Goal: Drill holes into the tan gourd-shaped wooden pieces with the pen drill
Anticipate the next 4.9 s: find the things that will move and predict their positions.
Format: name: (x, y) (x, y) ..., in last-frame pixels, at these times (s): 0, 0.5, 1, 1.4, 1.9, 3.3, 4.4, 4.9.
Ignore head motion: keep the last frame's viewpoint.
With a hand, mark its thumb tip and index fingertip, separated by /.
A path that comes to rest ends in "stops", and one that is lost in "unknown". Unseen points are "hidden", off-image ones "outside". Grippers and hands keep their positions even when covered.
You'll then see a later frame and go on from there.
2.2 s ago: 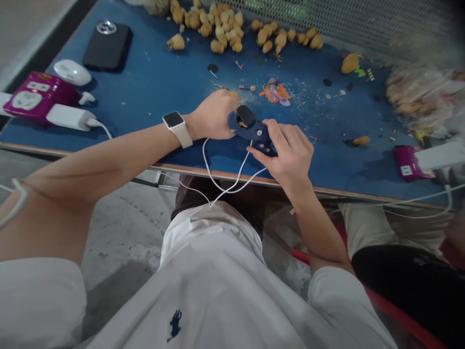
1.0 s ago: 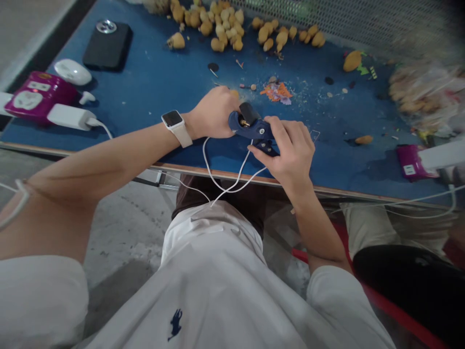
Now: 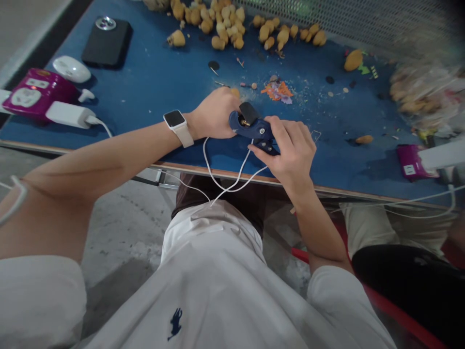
dark blue cutting pliers: (261, 132) (261, 132) (265, 127) (265, 126) (265, 127) (266, 131) (262, 143) (259, 133)
black pen drill with white cord: (242, 119) (242, 120) (231, 119) (230, 119) (229, 121) (228, 127) hidden hidden
left hand: (243, 124)/(227, 121) (241, 126)/(228, 121) (250, 128)/(248, 118) (248, 124)/(245, 118) (249, 121)/(243, 124) (243, 126)/(240, 126) (243, 144)/(242, 136) (230, 135)/(243, 126)

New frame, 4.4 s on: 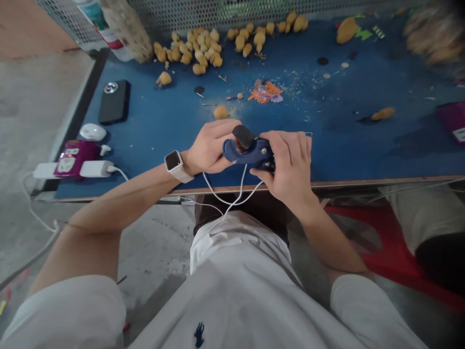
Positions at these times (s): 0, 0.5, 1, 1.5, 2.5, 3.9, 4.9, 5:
dark blue cutting pliers: (259, 151) (253, 142) (251, 143) (252, 144) (253, 144) (252, 147) (254, 152) (256, 152)
left hand: (237, 159)/(238, 148) (222, 154)/(236, 139) (225, 155)/(230, 141) (230, 153)/(236, 136) (221, 152)/(233, 135) (224, 153)/(232, 134) (222, 150)/(239, 136) (223, 152)/(241, 136)
right hand: (242, 167)/(250, 133) (235, 162)/(243, 124) (235, 161)/(241, 124) (233, 162)/(240, 125) (237, 162)/(241, 126) (239, 166)/(240, 130) (237, 169)/(240, 133) (237, 171)/(241, 132)

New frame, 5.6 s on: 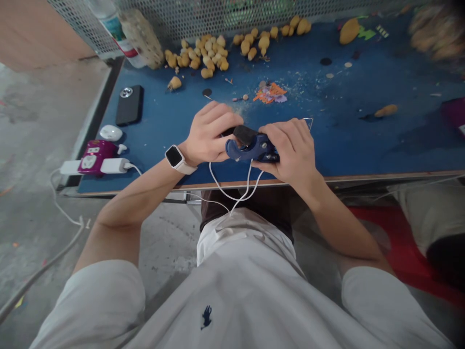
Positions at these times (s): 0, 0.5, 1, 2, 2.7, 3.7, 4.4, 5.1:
dark blue cutting pliers: (262, 147) (262, 142) (265, 137) (266, 137) (266, 138) (264, 144) stops
black pen drill with white cord: (228, 132) (240, 138) hidden hidden hidden hidden hidden hidden
left hand: (228, 143)/(239, 131) (235, 158)/(239, 135) (234, 152)/(245, 121) (236, 146)/(241, 129) (238, 149)/(239, 131) (241, 158)/(239, 135) (237, 154)/(242, 132) (240, 155)/(242, 131)
right hand: (243, 166)/(247, 129) (247, 162)/(250, 123) (248, 158)/(254, 121) (252, 154)/(253, 122) (251, 157)/(252, 123) (245, 162)/(250, 129) (244, 165)/(251, 130) (244, 166)/(250, 132)

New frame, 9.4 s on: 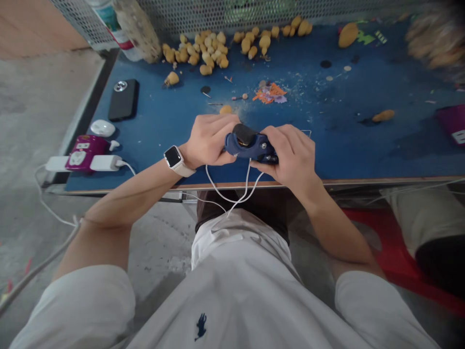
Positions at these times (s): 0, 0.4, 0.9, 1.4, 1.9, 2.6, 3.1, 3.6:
dark blue cutting pliers: (260, 147) (260, 148) (277, 120) (277, 118) (324, 73) (319, 83) (316, 85) (311, 90)
black pen drill with white cord: hidden hidden (234, 137) (234, 137) (235, 142) (243, 148) (246, 150) (243, 152)
left hand: (232, 152)/(237, 132) (237, 153)/(240, 133) (230, 144)/(238, 134) (232, 142)/(240, 134) (240, 152)/(242, 132) (246, 155)/(249, 134) (251, 153)/(256, 137) (251, 157)/(248, 142)
right hand: (241, 165)/(249, 132) (240, 165)/(249, 132) (258, 152)/(266, 112) (260, 146)/(268, 108) (307, 79)/(322, 68) (305, 89)/(319, 75) (308, 97)/(318, 77) (298, 126)/(308, 65)

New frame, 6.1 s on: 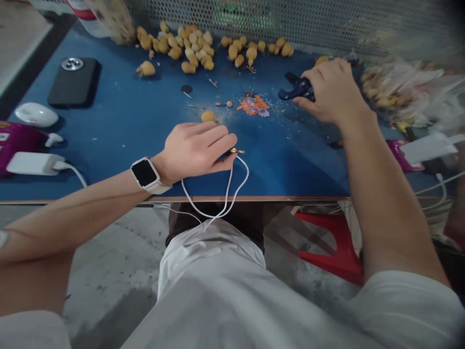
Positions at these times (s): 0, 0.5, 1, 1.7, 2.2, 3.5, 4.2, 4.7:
dark blue cutting pliers: (303, 89) (306, 106) stops
black pen drill with white cord: (227, 154) (225, 140) (225, 138) (209, 117) (183, 95) (178, 85) (180, 86) (185, 95)
left hand: (233, 149)/(227, 148) (225, 134)/(222, 138) (226, 134)/(219, 136) (215, 118)/(214, 120) (196, 88)/(198, 100) (187, 74)/(187, 92) (188, 80)/(189, 95) (197, 90)/(197, 101)
right hand: (291, 94)/(292, 75) (230, 144)/(229, 139) (239, 140)/(230, 134) (242, 111)/(235, 110) (206, 124)/(203, 129) (204, 113)/(204, 108) (227, 117)/(225, 115) (216, 136)/(209, 134)

